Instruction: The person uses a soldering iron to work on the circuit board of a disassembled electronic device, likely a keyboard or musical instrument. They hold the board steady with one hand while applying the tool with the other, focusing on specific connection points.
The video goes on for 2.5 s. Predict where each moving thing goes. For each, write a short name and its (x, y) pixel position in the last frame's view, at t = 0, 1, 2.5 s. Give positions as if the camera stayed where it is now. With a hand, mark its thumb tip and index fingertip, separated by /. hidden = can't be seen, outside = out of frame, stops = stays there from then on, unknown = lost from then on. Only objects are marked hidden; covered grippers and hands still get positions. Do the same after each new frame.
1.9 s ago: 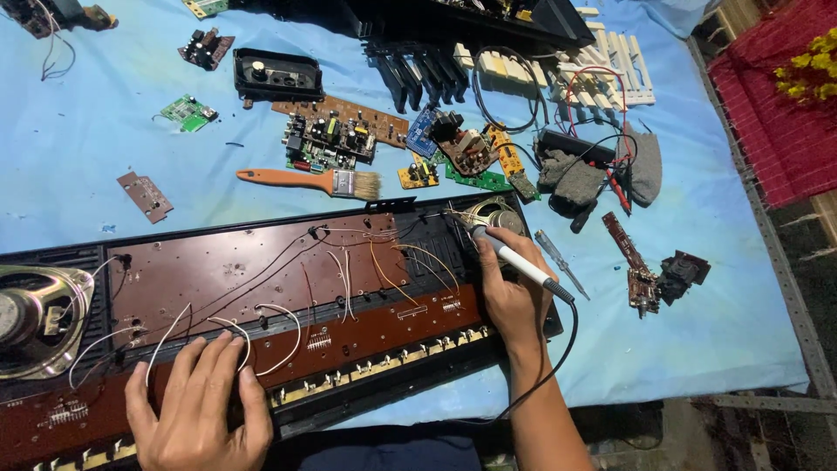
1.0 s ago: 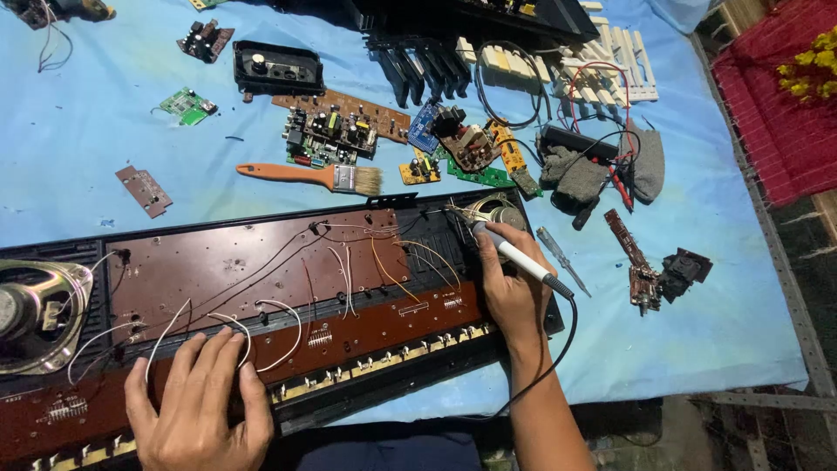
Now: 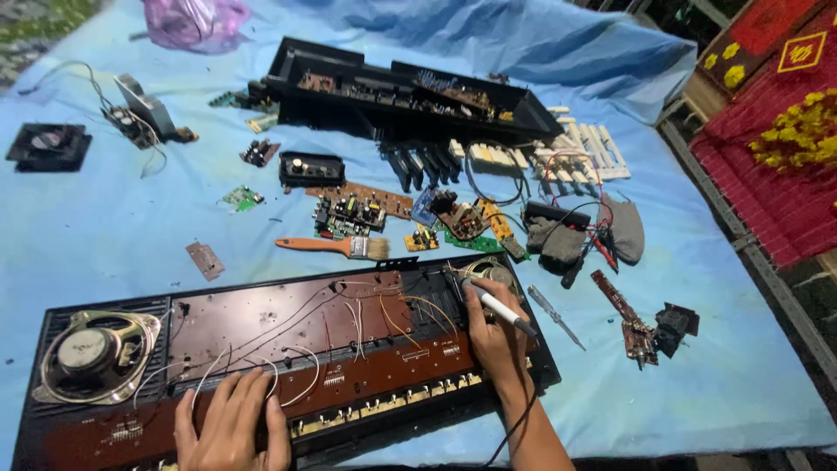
left hand: (270, 396)/(269, 376) (279, 417)/(272, 383) (279, 424)/(273, 391)
right hand: (469, 291)/(471, 283) (477, 300)/(477, 295) (480, 303)/(480, 300)

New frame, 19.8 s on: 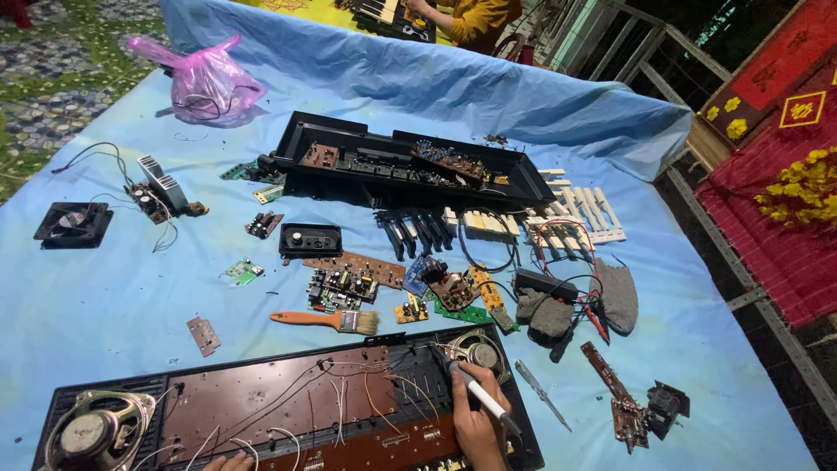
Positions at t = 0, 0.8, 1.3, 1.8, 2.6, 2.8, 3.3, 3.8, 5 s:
white and grey soldering iron: (481, 394) (481, 391) (477, 390) (475, 390) outside outside outside outside (498, 434)
right hand: (456, 376)/(459, 364) (456, 375)/(459, 364) (455, 374)/(458, 365) (453, 373)/(455, 365) (520, 456)/(530, 445) (526, 467)/(535, 454) (535, 469)/(545, 457) outside/(550, 467) (478, 412)/(484, 403)

